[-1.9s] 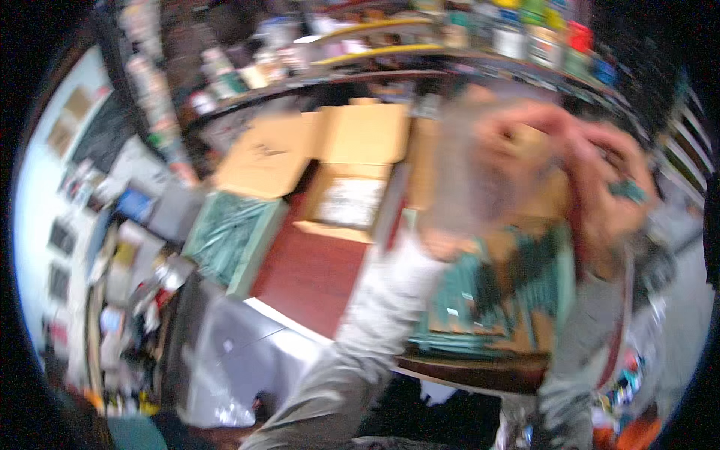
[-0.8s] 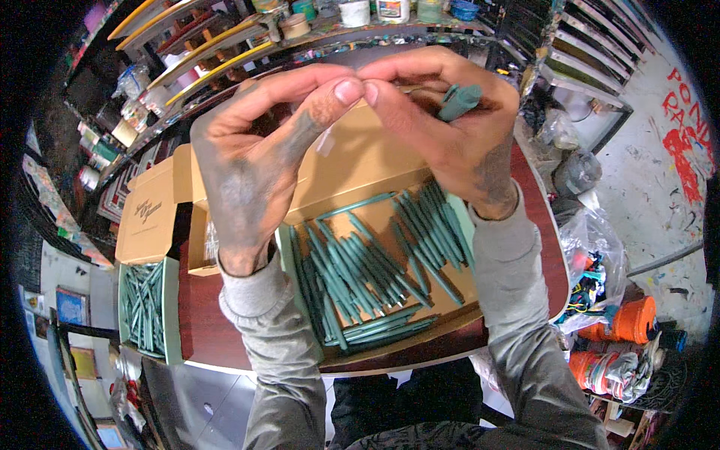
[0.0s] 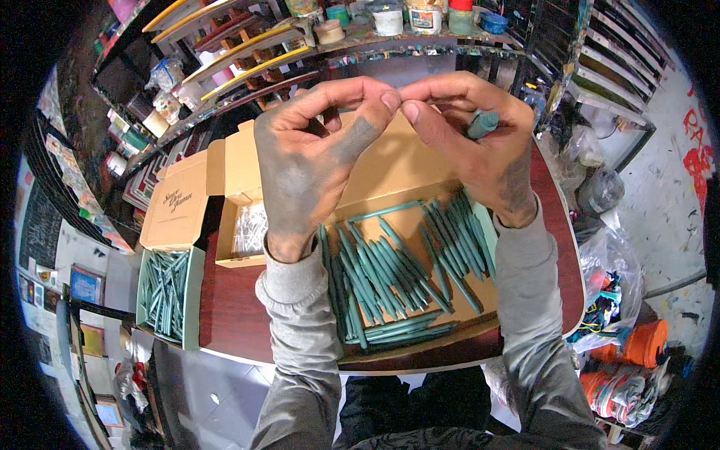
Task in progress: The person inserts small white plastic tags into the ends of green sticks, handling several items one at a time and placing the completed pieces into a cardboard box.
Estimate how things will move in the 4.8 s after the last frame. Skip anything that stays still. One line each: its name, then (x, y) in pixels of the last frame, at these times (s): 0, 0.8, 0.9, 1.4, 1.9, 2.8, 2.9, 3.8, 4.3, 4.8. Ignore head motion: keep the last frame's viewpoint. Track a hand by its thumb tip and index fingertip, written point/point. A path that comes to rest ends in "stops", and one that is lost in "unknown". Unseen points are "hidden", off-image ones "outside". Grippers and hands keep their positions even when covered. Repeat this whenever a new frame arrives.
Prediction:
green pen: (480, 127) (486, 108) (488, 107) (492, 106) (497, 109) (495, 120) (495, 120) (496, 116) (495, 124) (494, 127)
clear transfer sticker with white lettering: (391, 97) (373, 111) (373, 109) (377, 108) (382, 96) (409, 69) (410, 69) (408, 74) stops
left hand: (388, 101)/(381, 91) (397, 102)/(386, 84) (399, 105)/(386, 84) (409, 107)/(390, 82) (413, 102)/(393, 75) (402, 98)/(386, 76) (402, 96)/(385, 75) (397, 93)/(385, 75) (397, 87)/(391, 76) (397, 86)/(387, 67)
right hand: (412, 108)/(414, 96) (426, 88)/(416, 87) (427, 86)/(416, 87) (427, 88)/(418, 85) (429, 86)/(426, 79) (425, 89)/(427, 76) (425, 88)/(427, 78) (426, 86)/(425, 78) (434, 83)/(433, 72) (433, 82)/(434, 65)

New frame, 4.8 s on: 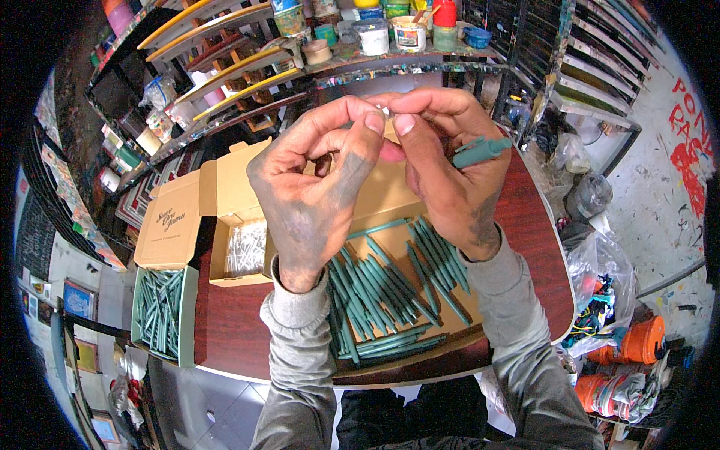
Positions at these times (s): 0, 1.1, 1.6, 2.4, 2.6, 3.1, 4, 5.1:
green pen: (466, 157) (468, 154) (469, 152) (438, 147) (410, 147) (330, 132) (355, 143) (359, 137)
clear transfer sticker with white lettering: (386, 112) (389, 111) (394, 113) (387, 191) (359, 186) (413, 104) (364, 152) (355, 136)
left hand: (373, 122)/(365, 103) (371, 128)/(379, 113) (378, 131)/(386, 117) (381, 155)/(372, 99) (405, 171)/(399, 127) (265, 113)/(293, 87) (331, 136)/(340, 110) (308, 112)/(328, 87)
right hand: (406, 118)/(407, 100) (387, 138)/(405, 103) (393, 134)/(404, 107) (377, 182)/(375, 167) (370, 200)/(371, 182) (426, 120)/(419, 110) (381, 156)/(368, 150) (375, 148)/(364, 139)

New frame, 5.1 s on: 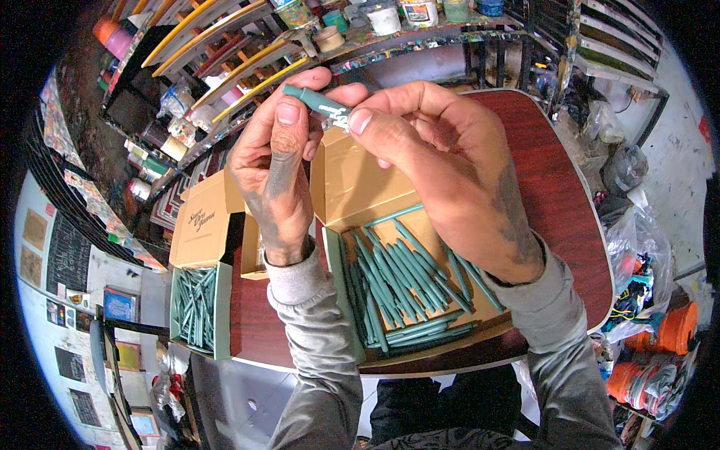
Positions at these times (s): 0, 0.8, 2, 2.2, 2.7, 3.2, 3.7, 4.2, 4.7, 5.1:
left hand: (290, 102)/(315, 72) (294, 113)/(316, 77) (298, 105)/(303, 77) (300, 105)/(305, 78) (300, 103)/(305, 77) (304, 102)/(306, 78) (309, 101)/(309, 77) (347, 116)/(311, 66) (337, 111)/(309, 74) (319, 101)/(307, 65)
right hand: (367, 129)/(358, 121) (366, 130)/(361, 121) (361, 137)/(362, 127) (364, 136)/(369, 132) (366, 138)/(373, 135) (368, 138)/(376, 135) (372, 135)/(382, 125) (378, 128)/(384, 113) (370, 142)/(380, 129) (375, 139)/(382, 127)

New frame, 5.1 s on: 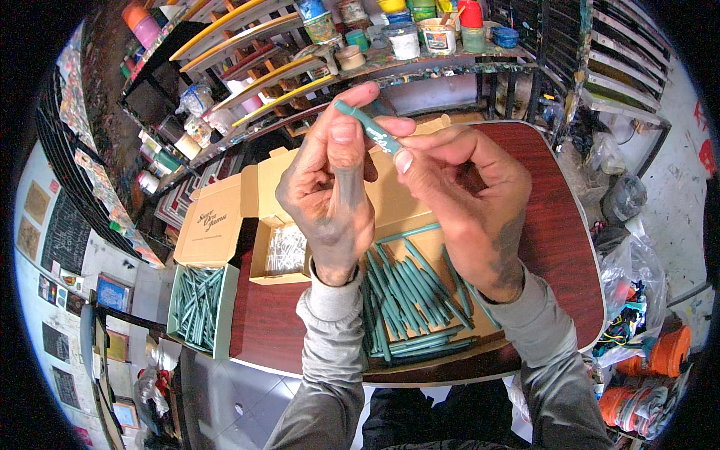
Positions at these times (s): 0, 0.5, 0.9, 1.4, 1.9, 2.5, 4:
green pen: (386, 142) (386, 139) (379, 141) (372, 144) (356, 150) stops
clear transfer sticker with white lettering: (386, 144) (387, 143) (380, 145) (380, 157) (371, 169) (371, 175) (377, 176)
left hand: (369, 126)/(356, 91) (375, 134)/(356, 88) (346, 127)/(345, 92) (331, 125)/(330, 91) (310, 126)/(310, 91) (319, 131)/(325, 93) (312, 131)/(321, 90)
right hand: (411, 164)/(417, 155) (407, 164)/(410, 151) (401, 162)/(404, 150) (401, 166)/(400, 160) (393, 179)/(394, 177) (393, 202)/(395, 195) (391, 204)/(400, 206)

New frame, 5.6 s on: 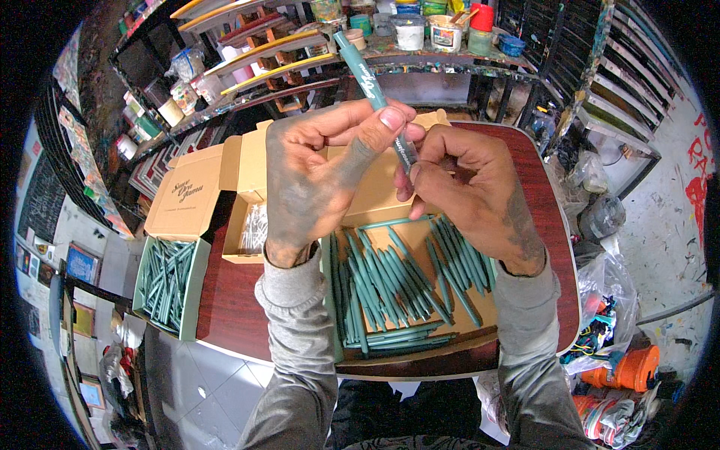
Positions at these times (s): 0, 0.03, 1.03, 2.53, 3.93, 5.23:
green pen: (380, 107) (379, 105) (366, 98) (380, 97) (365, 87) (362, 83)
clear transfer sticker with white lettering: (402, 148) (401, 148) (393, 139) (412, 141) (400, 134) (402, 131)
left hand: (398, 115)/(402, 111) (396, 114)/(401, 109) (383, 101)/(389, 100) (396, 110)/(399, 94) (386, 105)/(390, 83) (381, 108)/(390, 105)
right hand: (413, 172)/(422, 185) (415, 171)/(423, 185) (397, 167)/(405, 175) (408, 161)/(398, 168) (406, 160)/(414, 162) (405, 154)/(408, 155)

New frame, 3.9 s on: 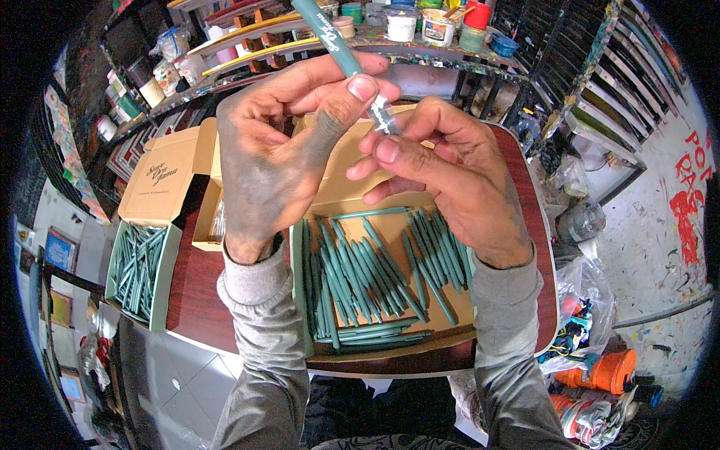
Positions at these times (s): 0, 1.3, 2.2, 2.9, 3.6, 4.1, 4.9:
green pen: (349, 65) (346, 61) (343, 58) (341, 57) (334, 63) (335, 71) (329, 74)
clear transfer sticker with white lettering: (384, 118) (386, 115) (390, 123) (396, 120) (392, 135) (400, 136) (400, 140)
left hand: (370, 84)/(377, 63) (365, 89)/(374, 87) (369, 93)/(375, 82) (383, 104)/(384, 85) (360, 93)/(370, 86) (311, 73)/(342, 69) (280, 74)/(319, 63)
right hand: (388, 146)/(396, 150) (387, 140)/(391, 142) (384, 142)/(394, 153) (395, 139)/(398, 152) (393, 150)/(402, 158) (432, 130)/(415, 162) (439, 137)/(418, 169)

